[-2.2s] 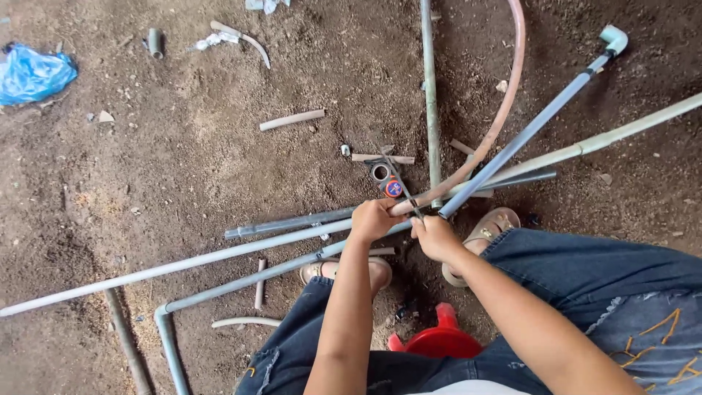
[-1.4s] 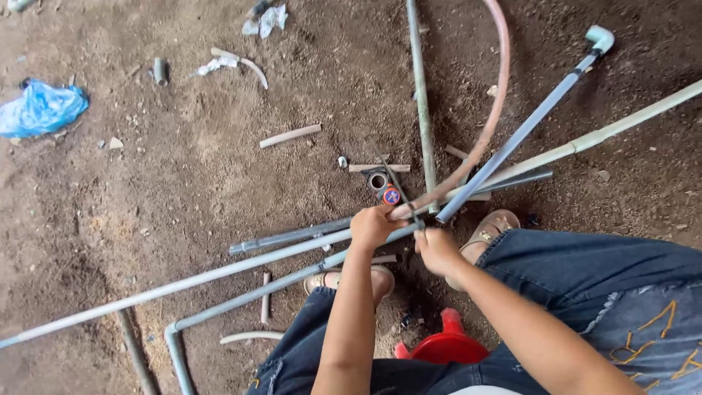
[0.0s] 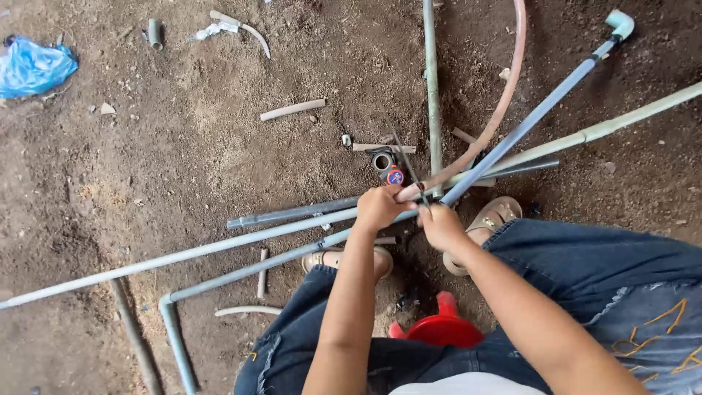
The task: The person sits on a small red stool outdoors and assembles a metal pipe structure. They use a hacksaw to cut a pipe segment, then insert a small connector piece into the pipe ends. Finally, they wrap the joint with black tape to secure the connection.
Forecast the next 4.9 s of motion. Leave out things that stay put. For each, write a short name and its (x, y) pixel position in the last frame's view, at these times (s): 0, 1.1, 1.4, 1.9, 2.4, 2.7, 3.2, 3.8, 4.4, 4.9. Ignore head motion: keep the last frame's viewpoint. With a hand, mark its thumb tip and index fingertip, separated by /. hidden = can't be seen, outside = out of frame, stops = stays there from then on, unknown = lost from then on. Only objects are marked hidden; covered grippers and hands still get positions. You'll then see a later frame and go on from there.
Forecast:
hacksaw blade with black handle: (410, 170) (403, 189) (398, 173) (387, 188) (393, 188) (395, 190) (396, 177) (397, 196) (379, 171) (385, 182)
long curved pink hose: (503, 104) (498, 91) (500, 86) (489, 88) (489, 90) (494, 87) (495, 88) (495, 80) (494, 87) (491, 69)
left hand: (414, 207)/(405, 197) (398, 206)/(389, 195) (403, 207)/(395, 201) (382, 197)/(371, 192) (390, 200)/(377, 197) (392, 199)/(378, 199) (403, 201)/(389, 198) (395, 199)/(380, 205) (392, 204)/(379, 205) (389, 194)/(376, 201)
right hand: (422, 206)/(419, 225) (410, 210)/(408, 228) (407, 208)/(404, 226) (401, 231)/(400, 246) (418, 239)/(427, 244) (417, 237)/(422, 248) (412, 216)/(419, 229) (411, 241)/(422, 250) (403, 208)/(410, 220) (409, 225)/(418, 237)

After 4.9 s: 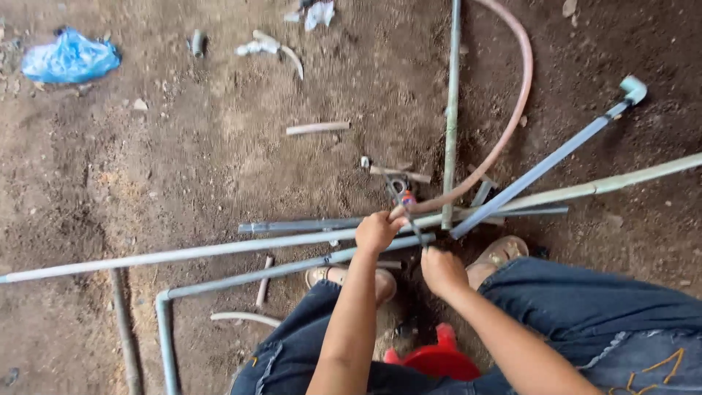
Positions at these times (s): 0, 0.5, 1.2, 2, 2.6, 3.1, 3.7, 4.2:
hacksaw blade with black handle: (404, 208) (393, 194) (400, 214) (456, 197) (423, 154) stops
long curved pink hose: (516, 115) (512, 121) (511, 134) stops
short pink hose connector piece: hidden hidden hidden (399, 213) (407, 200) (412, 192) (423, 179) (469, 185)
left hand: (407, 219)/(392, 225) (401, 211)/(387, 218) (403, 219)/(388, 227) (413, 223)/(415, 205) (408, 201)/(407, 179) (408, 211)/(394, 168) (381, 203)/(356, 165) (365, 253)/(370, 255)
right hand: (423, 252)/(430, 266) (411, 241)/(419, 250) (409, 246)/(415, 258) (471, 223)/(486, 236) (414, 194)/(414, 190) (441, 182)/(432, 176) (450, 179)/(450, 171) (492, 172)/(492, 177)

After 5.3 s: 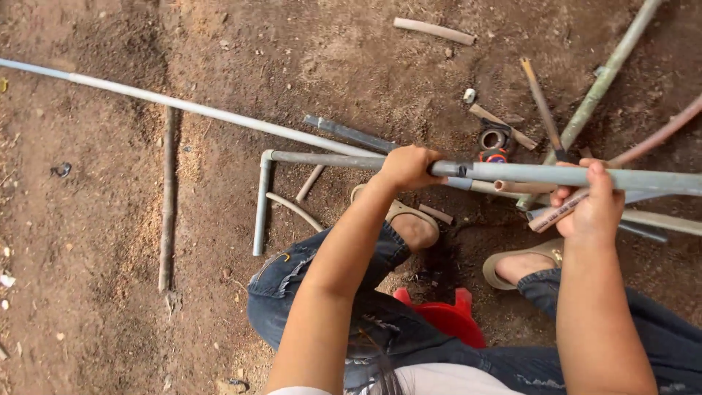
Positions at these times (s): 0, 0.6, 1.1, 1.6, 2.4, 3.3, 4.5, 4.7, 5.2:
short pink hose connector piece: (558, 210) hidden hidden hidden hidden (486, 277) hidden hidden hidden
L-shaped grey pipe with elbow: (329, 159) (283, 167) (282, 157) (290, 162) (305, 146) (304, 184) (313, 205) (326, 207) (326, 207)
straight grey-green pipe: (587, 178) (612, 202) (640, 238) (647, 246) (584, 251) (688, 225) stops
black tape strip: (462, 170) (512, 190) (506, 205) (507, 209) (514, 217) (504, 191) (506, 210) (545, 195) (604, 245)
left hand: (447, 182)/(442, 166) (466, 182)/(464, 187) (465, 193)/(466, 197) (470, 206)/(465, 196) (476, 220)/(474, 203) (479, 203)/(469, 189) (471, 222)/(460, 205) (498, 229)/(482, 212) (481, 184)/(460, 174)
right hand: (592, 167)/(583, 164) (520, 198)/(518, 179) (523, 210)/(521, 200) (517, 210)/(526, 209) (520, 200)/(531, 202) (470, 233)/(476, 205) (501, 212)/(503, 230) (557, 159)/(560, 172) (625, 252)/(631, 230)

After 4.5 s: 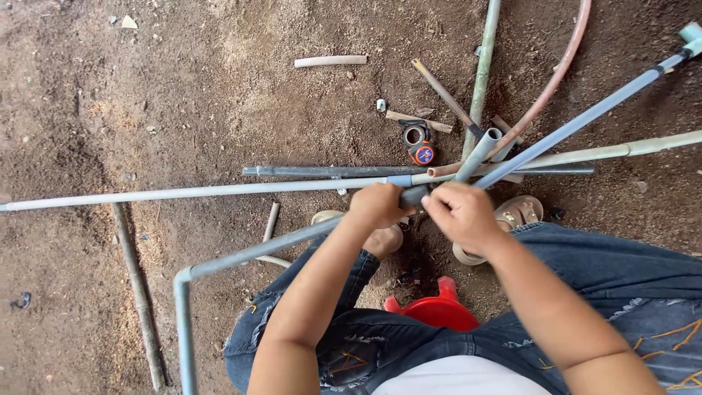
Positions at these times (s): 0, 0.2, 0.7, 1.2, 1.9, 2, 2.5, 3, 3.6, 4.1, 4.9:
short pink hose connector piece: hidden hidden hidden (595, 214) (536, 197) (490, 188) (454, 184) (455, 183) (453, 184) (453, 185) (469, 183)
L-shaped grey pipe with elbow: (263, 248) (273, 246) (275, 246) (291, 233) (306, 237) (307, 237) (305, 236) (308, 236) stops
black tape strip: (423, 194) (449, 171) (527, 195) (568, 168) (643, 157) (628, 129) (576, 137) (564, 129) (564, 130) (561, 139) (437, 217)
left hand: (410, 215)/(398, 202) (430, 213)/(415, 202) (404, 178)/(385, 176) (418, 189)/(402, 186) (449, 209)/(430, 190) (453, 212)/(442, 190) (450, 207)/(439, 184) (447, 202)/(434, 186) (447, 202)/(434, 188) (442, 199)/(435, 186) (448, 202)/(435, 189)
right hand: (425, 197)/(434, 212) (453, 136)/(461, 147) (547, 195)/(546, 174) (585, 160)/(578, 176) (630, 159)/(577, 170) (596, 146)/(538, 159) (541, 158)/(491, 175) (529, 142)/(486, 163) (521, 143)/(481, 164) (512, 149)/(475, 169) (564, 151)/(546, 153)

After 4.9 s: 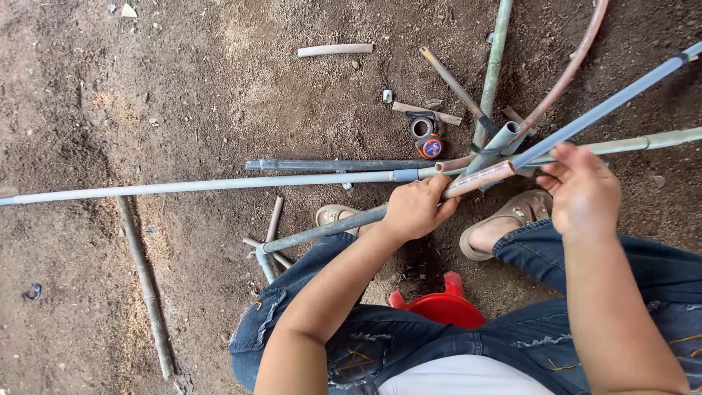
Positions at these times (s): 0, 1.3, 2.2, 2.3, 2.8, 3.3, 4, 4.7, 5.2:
short pink hose connector piece: (479, 179) (471, 179) (468, 176) (466, 175) (473, 186) (470, 211) (457, 196) (462, 199) hidden
L-shaped grey pipe with elbow: (315, 234) (316, 232) (313, 233) (311, 233) (312, 237) (310, 232) (307, 216) (279, 194) (264, 188)
straight grey-green pipe: (491, 150) (491, 150) (593, 152) (590, 152) (591, 150) (589, 187) (575, 181) (584, 206) (581, 197)
left hand: (457, 199)/(443, 185) (462, 196)/(451, 178) (458, 192)/(442, 176) (459, 194)/(442, 177) (465, 201)/(447, 191) (477, 218)/(459, 207) (449, 204)/(434, 195) (435, 195)/(439, 194) (426, 183)/(438, 171)
right hand: (581, 146)/(562, 148) (511, 152)/(536, 134) (529, 174)/(535, 138) (531, 176)/(532, 137) (528, 184)/(544, 151) (501, 219)/(530, 211) (501, 206)/(518, 185) (502, 210)/(512, 213) (503, 200)/(513, 190)

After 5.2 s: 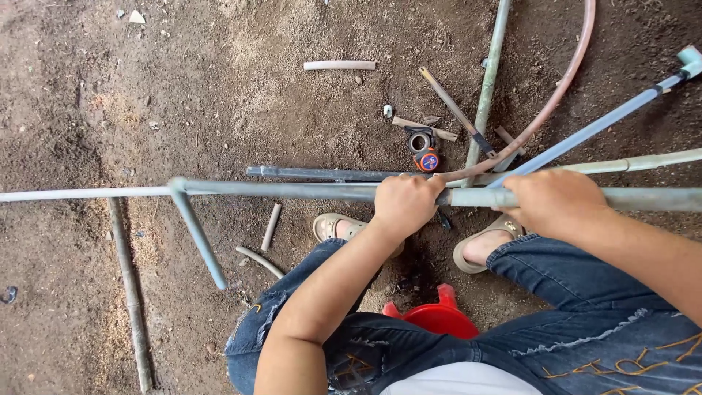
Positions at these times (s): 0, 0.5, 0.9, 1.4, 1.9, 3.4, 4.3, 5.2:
L-shaped grey pipe with elbow: (269, 190) (265, 179) (270, 207) (284, 221) (296, 220) (310, 228) (306, 227) (289, 237)
straight grey-green pipe: (576, 199) (570, 217) (570, 163) (555, 140) (560, 134) (578, 167) (576, 165) (575, 174)
left hand: (426, 191)/(437, 180) (430, 198)/(435, 192) (429, 182)/(420, 184) (441, 196)/(414, 188) (443, 193)/(437, 166) (467, 211)/(463, 199) (458, 201)/(452, 179) (455, 211)/(434, 200)
right hand: (499, 208)/(507, 200) (490, 233)/(510, 233) (492, 209)/(494, 164) (499, 177)/(492, 147) (511, 146)/(502, 137) (544, 191)/(556, 179) (526, 191)/(539, 169) (533, 202)/(537, 166)

